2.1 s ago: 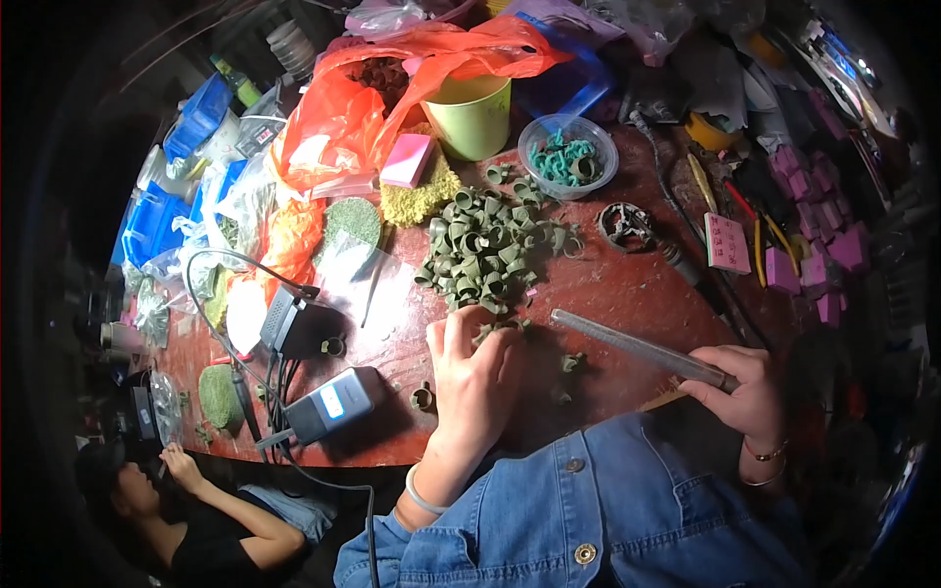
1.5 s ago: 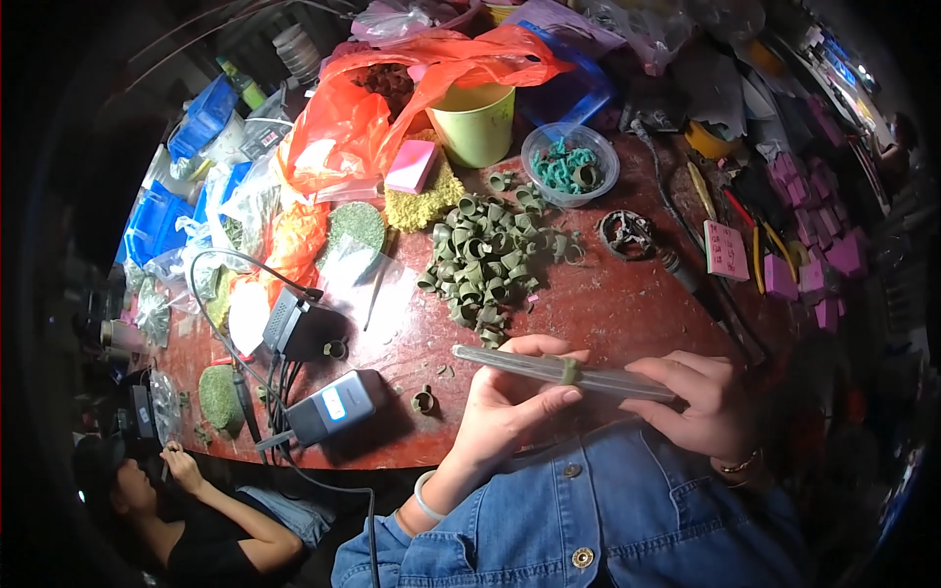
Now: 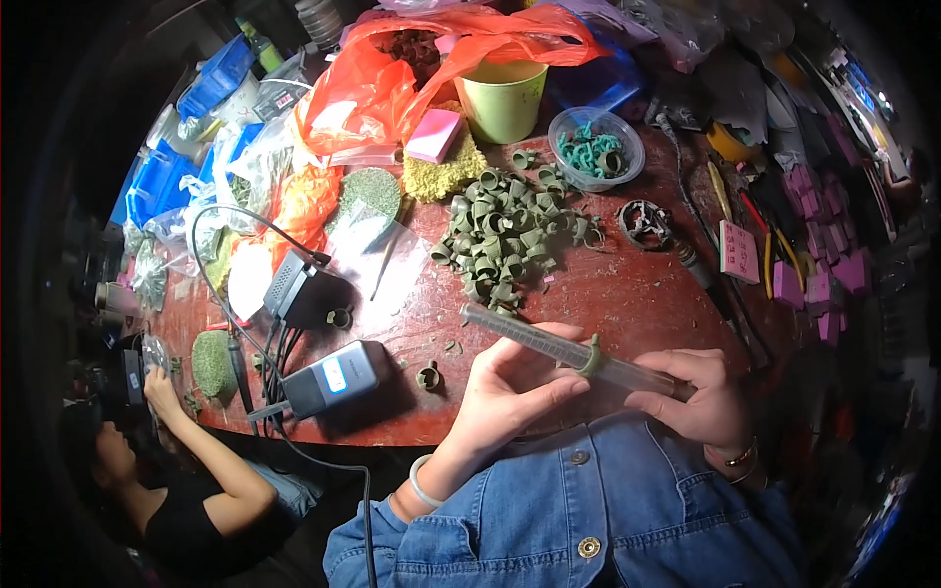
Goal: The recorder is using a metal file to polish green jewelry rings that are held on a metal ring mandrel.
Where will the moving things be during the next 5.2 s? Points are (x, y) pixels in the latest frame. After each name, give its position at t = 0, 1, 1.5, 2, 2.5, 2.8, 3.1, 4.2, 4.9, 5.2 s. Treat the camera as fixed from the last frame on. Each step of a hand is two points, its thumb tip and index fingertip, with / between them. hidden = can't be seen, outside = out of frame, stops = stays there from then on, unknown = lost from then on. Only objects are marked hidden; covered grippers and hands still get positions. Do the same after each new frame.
metal ring mandrel: (576, 354) (554, 361) (555, 365) (606, 366) (610, 361) (624, 335) (628, 338) (573, 364) (561, 364) (567, 358)
green wax ring: (591, 357) (570, 359) (570, 364) (419, 378) (441, 386) hidden hidden (446, 388) stops
green wax ring: hidden (503, 319) (503, 319) (503, 319) (503, 319) (503, 319) (517, 327) (583, 362) (568, 362) (543, 347)
left hand: (576, 388)/(574, 329) (564, 385)/(558, 338) (566, 394)/(561, 347) (434, 394)/(414, 365) (448, 407)/(437, 370) (510, 343)/(491, 316) (515, 327)/(496, 304) (576, 390)/(560, 330) (564, 387)/(551, 326) (540, 373)/(524, 315)
right hand: (626, 402)/(633, 366) (619, 401)/(630, 360) (619, 406)/(629, 365) (655, 401)/(661, 369) (660, 396)/(664, 366) (666, 381)/(675, 354) (665, 381)/(675, 355) (633, 403)/(643, 363) (621, 401)/(631, 360) (627, 398)/(637, 357)

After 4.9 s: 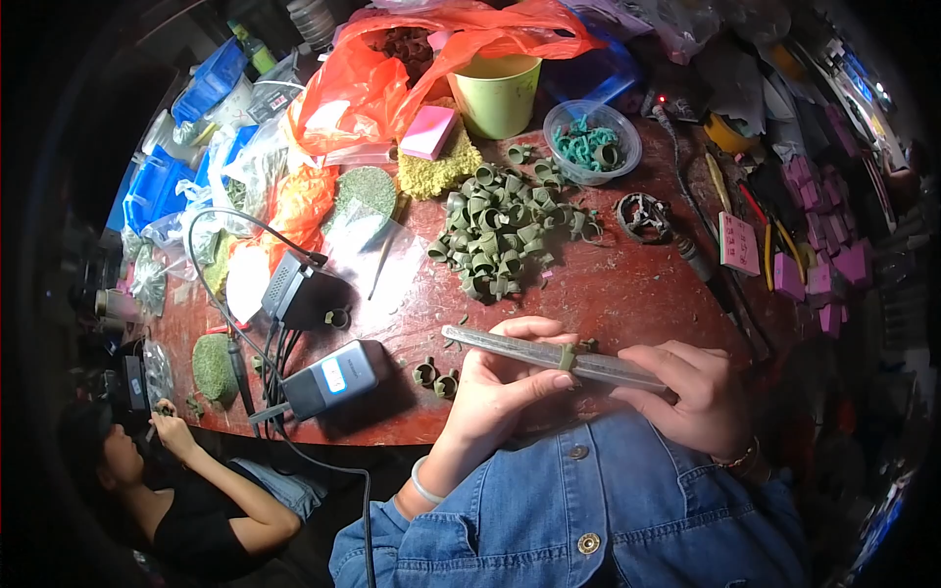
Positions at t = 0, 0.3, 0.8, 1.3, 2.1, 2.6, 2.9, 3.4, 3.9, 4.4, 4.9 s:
metal ring mandrel: (560, 360) (566, 354) (565, 362) (656, 341) (639, 342) (635, 344) (627, 346) (579, 348) (569, 356) (564, 357) (619, 350)
green wax ring: (568, 359) (541, 344) (572, 359) (537, 349) hidden hidden (441, 360) stops
green wax ring: hidden hidden hidden hidden hidden hidden (474, 295) (578, 344) (587, 354) (578, 356) (440, 329)
left hand: (564, 384)/(550, 322) (540, 370)/(522, 311) (573, 385)/(557, 332) (548, 366)/(546, 335) (452, 365)/(443, 344) (463, 310)/(470, 296) (487, 322)/(479, 317) (573, 366)/(557, 317) (589, 380)/(571, 337) (582, 384)/(567, 333) (453, 344)/(432, 317)
right hand: (622, 397)/(632, 355) (628, 393)/(637, 352) (626, 399)/(634, 358) (696, 375)/(704, 351) (683, 377)/(691, 349) (678, 379)/(686, 353) (670, 384)/(678, 355) (642, 387)/(649, 348) (635, 393)/(641, 352) (625, 394)/(634, 353) (663, 388)/(669, 358)

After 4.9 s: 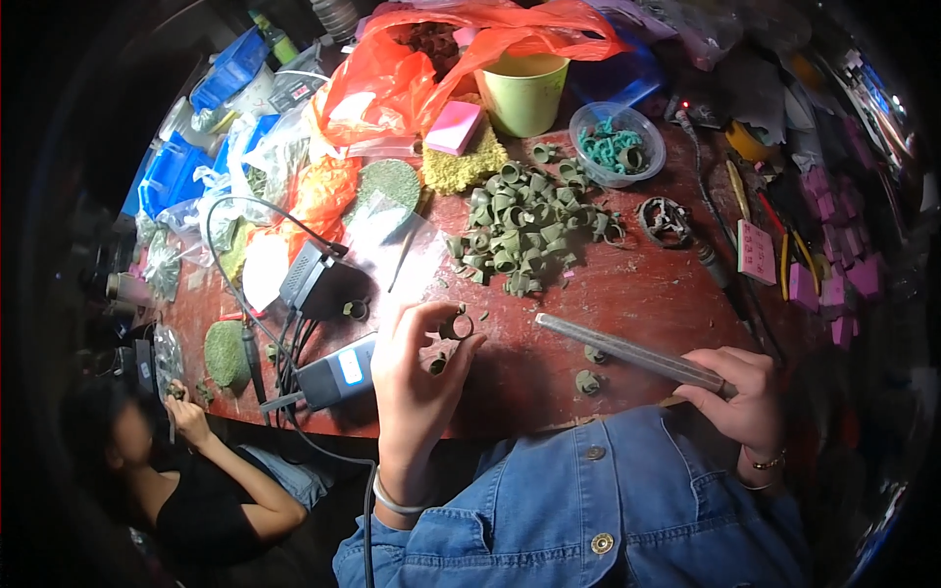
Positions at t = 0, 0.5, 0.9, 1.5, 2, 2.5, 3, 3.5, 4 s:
metal ring mandrel: (637, 353) (630, 357) (632, 355) (628, 345) (626, 356) (585, 366) (582, 365) (581, 367) (601, 360)
green wax ring: hidden hidden hidden (516, 316) (500, 326) (596, 364) (594, 364) (596, 364) (551, 344)
left hand: (472, 340)/(453, 313) (463, 339)/(455, 322) (472, 292)/(463, 273) (525, 341)/(516, 315) (508, 352)/(489, 308) (591, 392)/(585, 349) (591, 387)/(583, 346) (594, 393)/(587, 353) (554, 372)/(547, 330)
right hand: (678, 392)/(685, 364) (673, 394)/(682, 364) (674, 391)/(683, 363) (676, 384)/(684, 353) (679, 395)/(686, 362) (647, 403)/(655, 362) (641, 401)/(650, 361) (641, 405)/(649, 366) (654, 400)/(663, 362)

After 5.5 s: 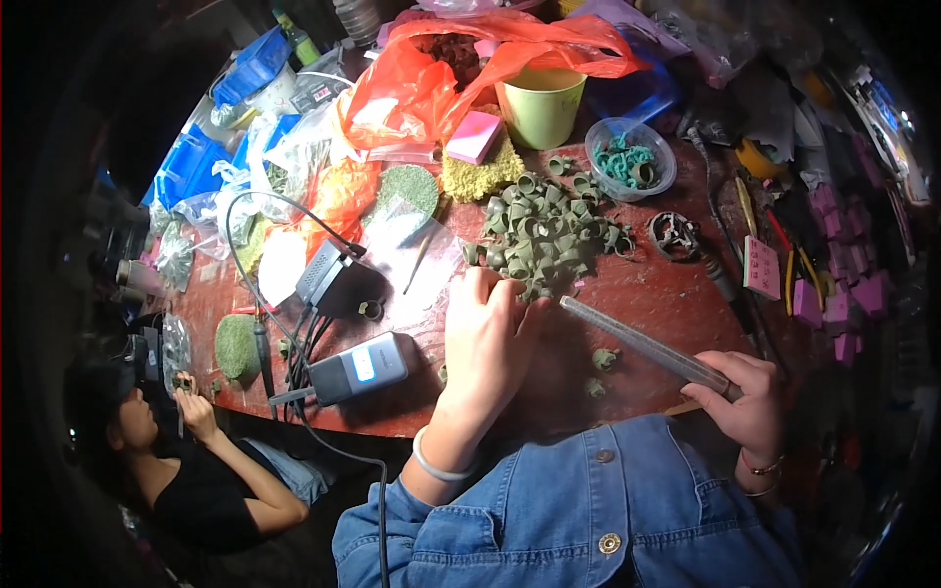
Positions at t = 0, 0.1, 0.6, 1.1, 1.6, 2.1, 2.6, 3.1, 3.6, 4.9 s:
metal ring mandrel: (651, 347) (654, 347) (638, 358) (636, 363) (630, 360) (589, 361) (582, 364) (582, 376) (637, 366) (634, 357)
green wax ring: hidden hidden (539, 321) (535, 326) (521, 307) (595, 361) (586, 362) (592, 379) (441, 319) hidden
left hand: (536, 305)/(521, 291) (536, 306)/(525, 296) (530, 330)/(516, 295) (528, 336)/(529, 309) (502, 324)/(517, 280) (600, 392)/(607, 341) (575, 387)/(576, 341) (586, 401)/(585, 358) (450, 334)/(431, 307) (465, 275)/(447, 257)
right hand: (687, 389)/(696, 362) (690, 387)/(700, 362) (681, 397)/(690, 368) (682, 404)/(692, 372) (673, 405)/(682, 373) (649, 403)/(658, 365) (640, 404)/(650, 366) (639, 414)/(645, 382) (680, 404)/(687, 375) (672, 400)/(682, 370)

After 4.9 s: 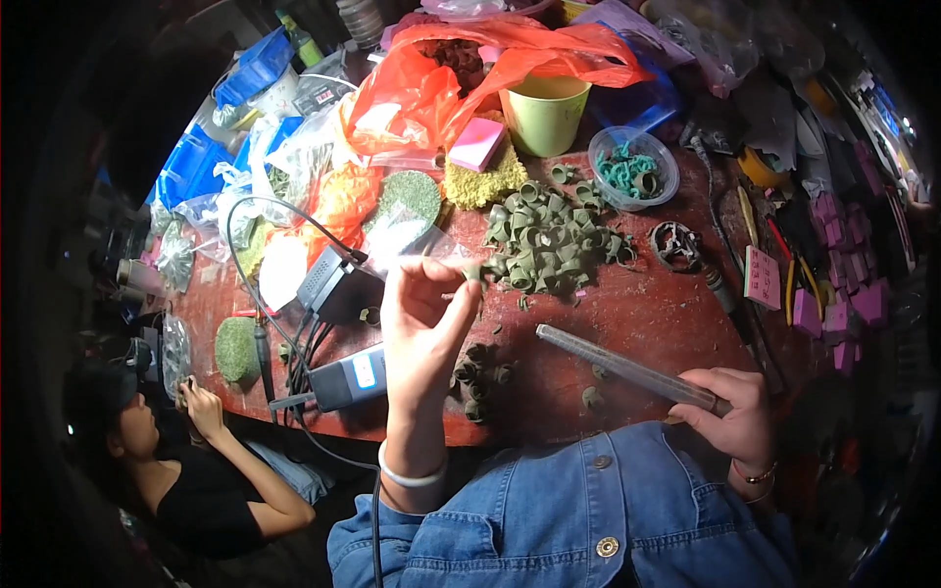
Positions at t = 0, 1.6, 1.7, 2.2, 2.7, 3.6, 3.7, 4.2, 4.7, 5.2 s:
metal ring mandrel: (634, 367) (588, 375) (588, 376) (587, 378) (695, 352) (669, 350) (668, 350) (663, 348) (642, 354) (606, 369)
green wax ring: (472, 270) (603, 376) (605, 378) (608, 382) hidden hidden hidden hidden hidden hidden
green wax ring: hidden hidden hidden hidden hidden hidden hidden hidden (605, 330) (617, 367)
left hand: (467, 285)/(449, 267) (592, 402)/(594, 363) (589, 406)/(593, 366) (601, 409)/(600, 367) (577, 363)/(577, 330) (535, 304)/(529, 285) (539, 299)/(532, 283) (526, 298)/(531, 279) (559, 329)/(568, 311) (603, 387)/(605, 351)
right hand: (671, 410)/(682, 381) (643, 414)/(653, 378) (642, 416)/(652, 379) (641, 419)/(648, 386) (718, 404)/(727, 382) (700, 395)/(708, 376) (699, 395)/(707, 375) (694, 395)/(704, 373) (679, 404)/(692, 373) (655, 411)/(668, 376)

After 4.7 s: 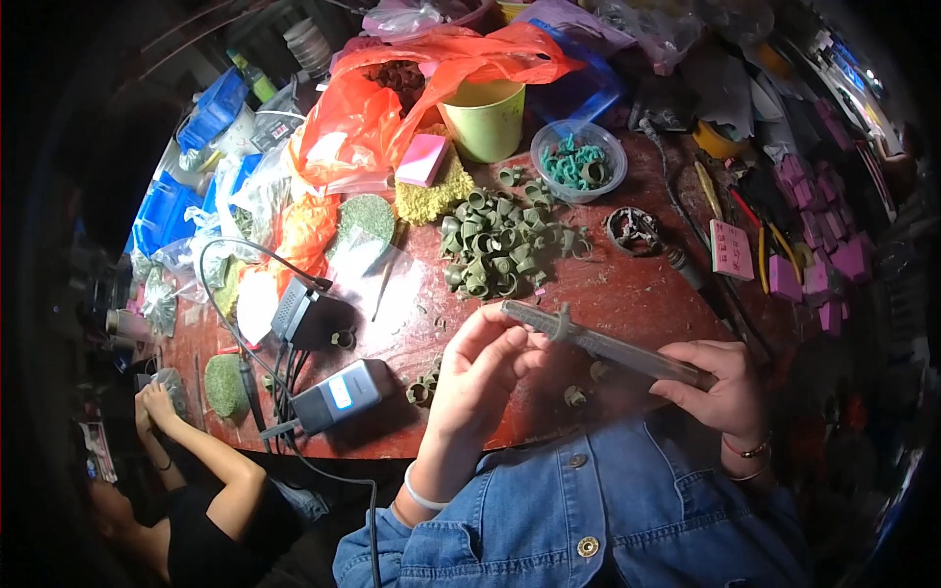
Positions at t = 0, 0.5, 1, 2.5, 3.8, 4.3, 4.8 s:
metal ring mandrel: (607, 344) (570, 363) (562, 368) (563, 370) (583, 372) (599, 368) (611, 356)
green wax ring: (562, 325) (580, 360) (576, 368) (572, 370) (532, 359) hidden hidden
left hand: (515, 330)/(522, 311) (569, 382)/(567, 345) (573, 389)/(569, 353) (571, 394)/(569, 356) (528, 383)/(520, 341) (426, 365)/(419, 340) (478, 312)/(469, 290)
right hand: (653, 389)/(662, 356) (627, 399)/(635, 363) (620, 402)/(627, 364) (621, 401)/(626, 367) (638, 407)/(640, 372) (648, 398)/(652, 370) (657, 388)/(661, 362)

